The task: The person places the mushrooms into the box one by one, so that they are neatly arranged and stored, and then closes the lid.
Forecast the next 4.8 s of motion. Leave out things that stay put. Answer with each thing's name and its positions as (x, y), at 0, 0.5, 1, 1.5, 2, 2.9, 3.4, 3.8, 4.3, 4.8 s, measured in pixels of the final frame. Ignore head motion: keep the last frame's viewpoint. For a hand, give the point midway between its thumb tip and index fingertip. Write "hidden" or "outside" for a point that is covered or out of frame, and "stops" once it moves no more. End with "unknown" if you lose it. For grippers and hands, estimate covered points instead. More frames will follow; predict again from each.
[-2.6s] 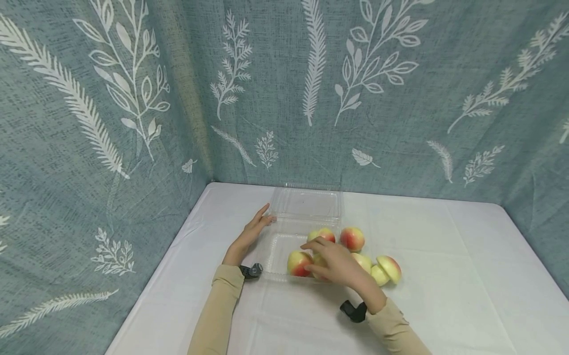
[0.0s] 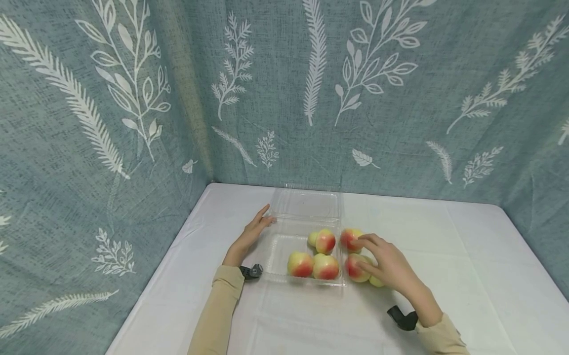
yellow and red toy mushroom: (383, 273) (383, 273) (383, 273) (383, 273) (387, 271) (388, 262) (381, 250) (372, 245) (354, 239) (340, 240)
right hand: (341, 251) (350, 254) (358, 256) (363, 259) (369, 257) (370, 251) (364, 241) (355, 234) (340, 231) (326, 231)

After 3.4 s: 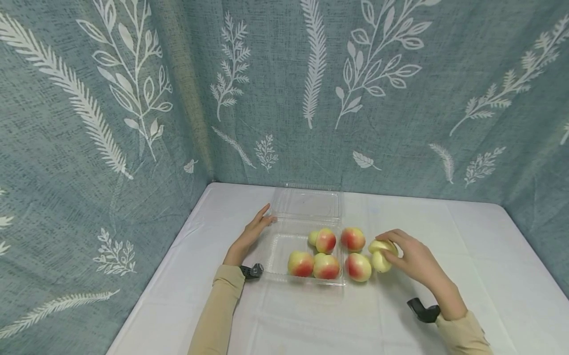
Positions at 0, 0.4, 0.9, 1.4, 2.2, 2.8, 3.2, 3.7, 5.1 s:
yellow and red toy mushroom: (383, 255) (374, 248) (356, 243) (342, 244) (321, 240) (311, 239) (305, 239) (304, 239) (304, 243)
right hand: (365, 243) (356, 237) (341, 233) (327, 233) (306, 229) (294, 230) (289, 230) (287, 230) (287, 240)

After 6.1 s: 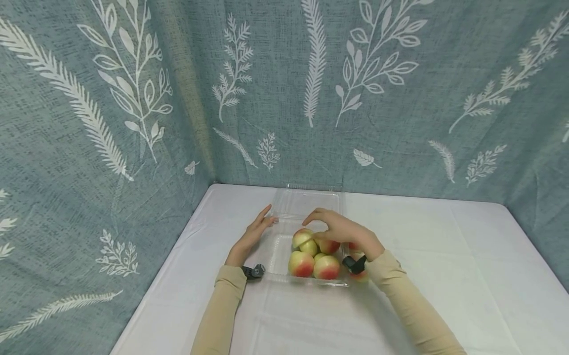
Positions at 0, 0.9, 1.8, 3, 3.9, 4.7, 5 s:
yellow and red toy mushroom: (355, 244) (355, 244) (355, 244) (355, 244) (354, 240) (362, 231) (363, 226)
right hand: (297, 229) (311, 224) (330, 223) (342, 233) (341, 237) (349, 228) (350, 223)

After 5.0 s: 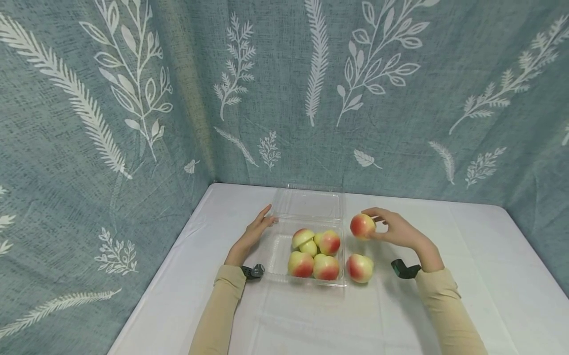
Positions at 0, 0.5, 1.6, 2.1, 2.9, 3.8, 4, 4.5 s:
yellow and red toy mushroom: (363, 226) (356, 219) (331, 219) (320, 221) (307, 222) (295, 224) (292, 224) (285, 228)
right hand: (350, 223) (344, 218) (318, 216) (308, 217) (295, 218) (284, 220) (281, 220) (274, 224)

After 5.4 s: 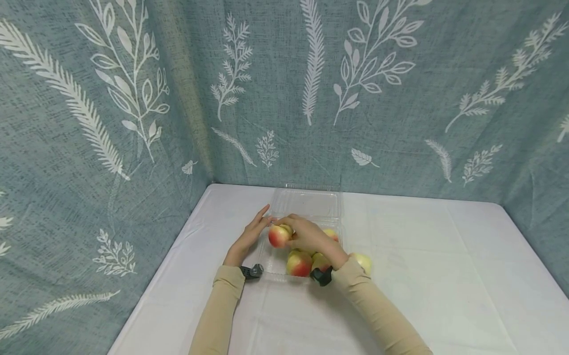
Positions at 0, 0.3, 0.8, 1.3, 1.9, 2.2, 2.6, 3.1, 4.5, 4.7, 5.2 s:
right hand: (269, 232) (268, 234) (269, 235) (268, 235) (270, 233) (272, 231) (276, 229) (281, 226) (305, 228) (309, 229) (316, 234)

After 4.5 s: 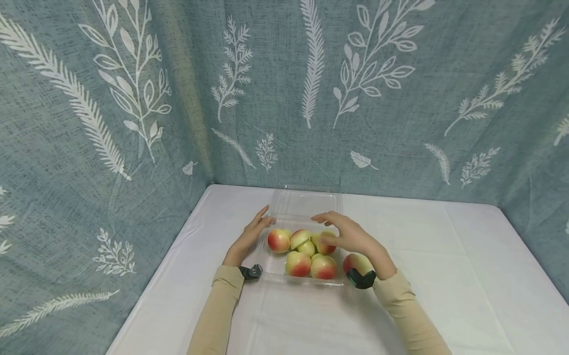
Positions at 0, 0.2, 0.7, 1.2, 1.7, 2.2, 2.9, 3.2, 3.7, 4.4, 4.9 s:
yellow and red toy mushroom: (357, 267) (357, 267) (357, 267) (357, 267) (357, 267) (357, 267) (357, 267) (357, 269) (357, 268) (358, 260) (362, 249)
right hand: (304, 228) (308, 230) (316, 235) (326, 243) (335, 249) (339, 255) (342, 268) (342, 268) (341, 267) (345, 259) (348, 247)

